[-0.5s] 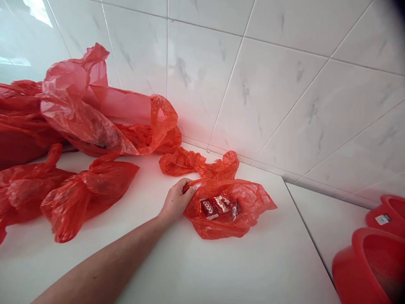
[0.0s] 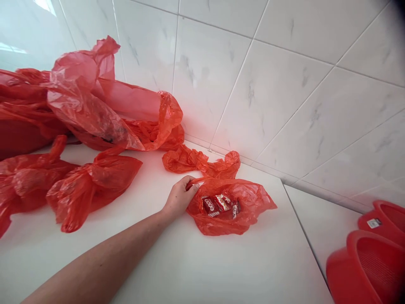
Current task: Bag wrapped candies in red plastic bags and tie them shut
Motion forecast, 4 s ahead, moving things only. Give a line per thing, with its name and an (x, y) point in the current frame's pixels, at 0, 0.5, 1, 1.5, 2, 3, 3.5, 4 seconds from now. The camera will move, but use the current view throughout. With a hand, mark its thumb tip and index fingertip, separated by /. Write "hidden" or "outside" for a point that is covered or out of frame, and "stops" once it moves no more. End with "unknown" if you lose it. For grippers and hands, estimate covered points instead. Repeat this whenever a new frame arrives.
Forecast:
small red plastic bag: (228, 207) (226, 208) (226, 207) (235, 195) (256, 193) (265, 232) (257, 228) (263, 225)
left hand: (199, 185)/(198, 186) (199, 185)/(198, 187) (197, 184)/(198, 185) (197, 157)/(195, 153) (235, 145)/(229, 131) (243, 192)/(249, 200) (240, 190)/(248, 201) (239, 188)/(250, 191)

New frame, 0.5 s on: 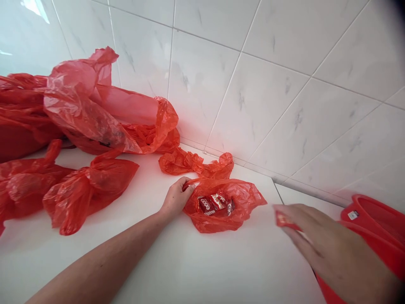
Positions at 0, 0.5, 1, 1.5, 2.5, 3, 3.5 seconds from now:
small red plastic bag: (221, 205) (221, 205) (229, 192) (249, 188) (257, 223) (250, 220) (255, 217)
left hand: (195, 185)/(195, 187) (194, 184)/(194, 185) (193, 158)/(191, 155) (227, 145)/(221, 134) (235, 189)/(241, 195) (233, 187)/(241, 196) (232, 186)/(242, 188)

